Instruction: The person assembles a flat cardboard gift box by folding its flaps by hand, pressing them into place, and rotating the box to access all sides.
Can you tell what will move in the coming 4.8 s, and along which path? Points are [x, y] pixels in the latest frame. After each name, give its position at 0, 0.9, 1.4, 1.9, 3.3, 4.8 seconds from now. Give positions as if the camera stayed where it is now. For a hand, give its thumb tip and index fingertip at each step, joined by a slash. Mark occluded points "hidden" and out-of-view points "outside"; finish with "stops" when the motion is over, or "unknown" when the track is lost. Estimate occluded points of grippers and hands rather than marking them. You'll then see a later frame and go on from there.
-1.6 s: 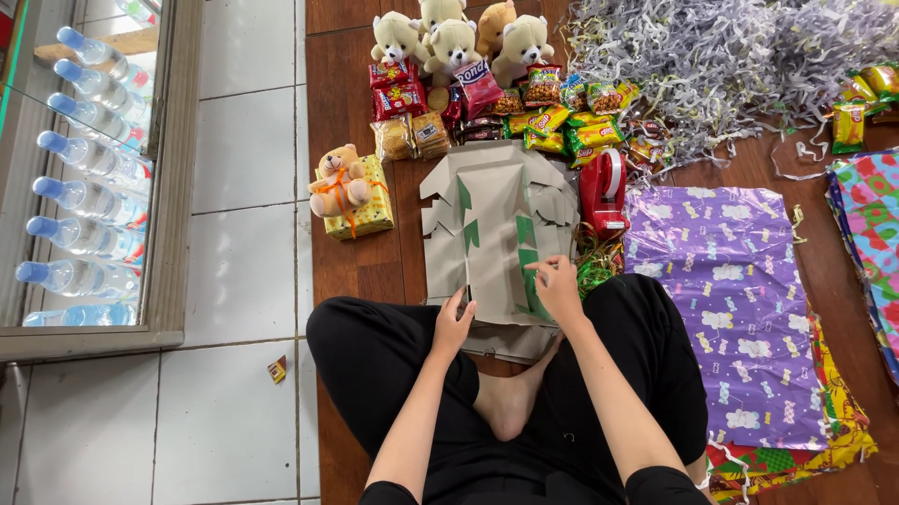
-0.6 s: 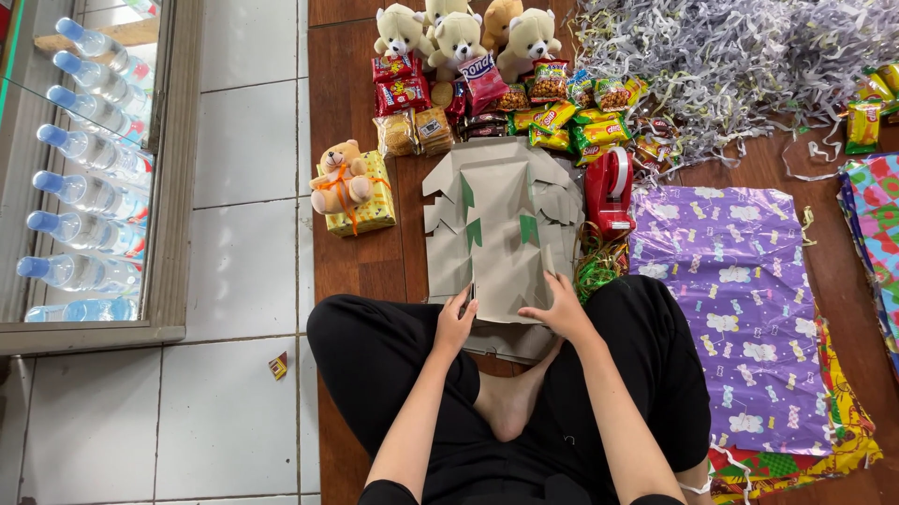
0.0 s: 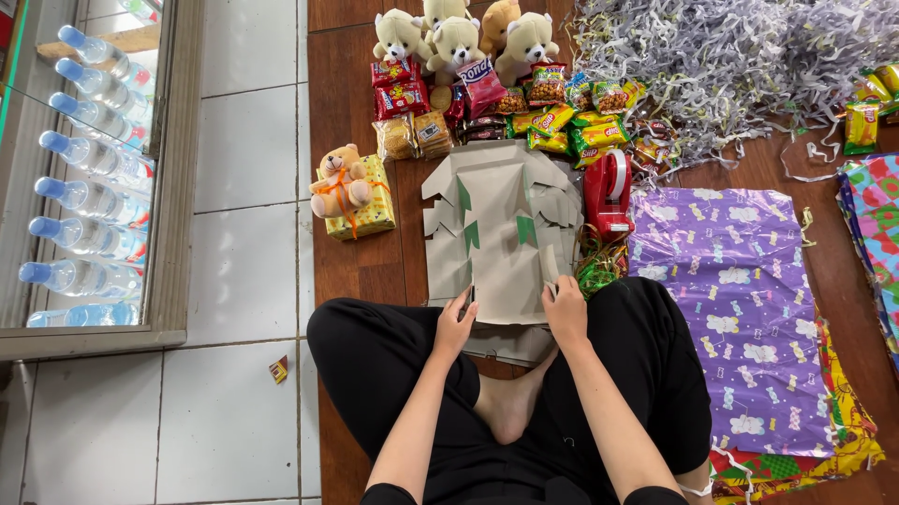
right hand: [550, 289]/[556, 291] [556, 283]/[565, 272] [561, 282]/[566, 277] [554, 283]/[564, 286] [523, 252]/[520, 249] [473, 269]/[477, 262]

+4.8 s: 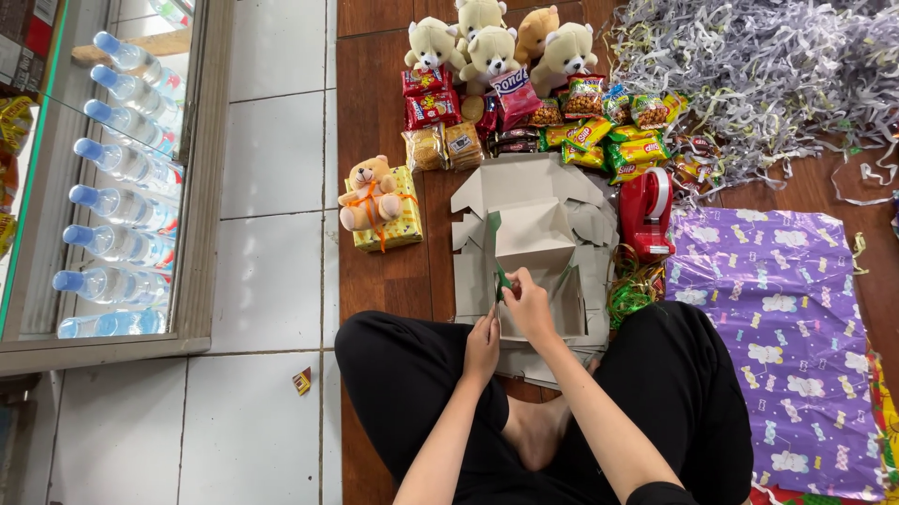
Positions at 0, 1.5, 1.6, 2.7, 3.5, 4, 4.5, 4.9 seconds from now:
gray and green cardboard box: [537, 269] [544, 278] [544, 279] [548, 287] [529, 291] [537, 286] [534, 286] [541, 295]
left hand: [494, 320]/[494, 305] [489, 317]/[495, 319] [489, 315]/[495, 317] [501, 322]/[501, 322] [501, 348]/[484, 319] [537, 364]/[512, 323] [514, 343]/[517, 341] [497, 341]/[508, 344]
right hand: [506, 291]/[511, 285] [514, 300]/[517, 287] [512, 302]/[514, 290] [546, 333]/[516, 313] [558, 327]/[574, 317] [550, 333]/[566, 333] [549, 329]/[546, 313] [552, 333]/[541, 337]

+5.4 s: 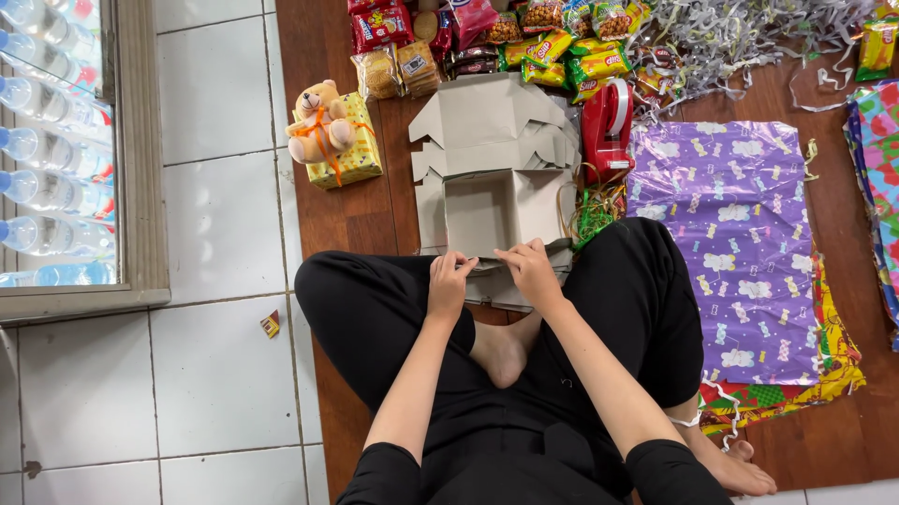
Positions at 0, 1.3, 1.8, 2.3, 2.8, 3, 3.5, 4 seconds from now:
gray and green cardboard box: [503, 213] [487, 204] [489, 205] [492, 195] [488, 190] [488, 192] [483, 184] [488, 177]
left hand: [467, 265]/[476, 264] [500, 262]/[503, 249] [433, 220]/[428, 216] [452, 242]/[450, 231] [463, 258]/[451, 215] [458, 257]/[447, 214] [463, 256]/[435, 217] [432, 243]/[430, 219]
right hand: [507, 256]/[497, 258] [515, 239]/[523, 241] [518, 235]/[525, 237] [534, 229]/[538, 215] [538, 216]/[538, 209] [535, 214]/[534, 211] [534, 216]/[533, 202] [564, 218]/[563, 200]

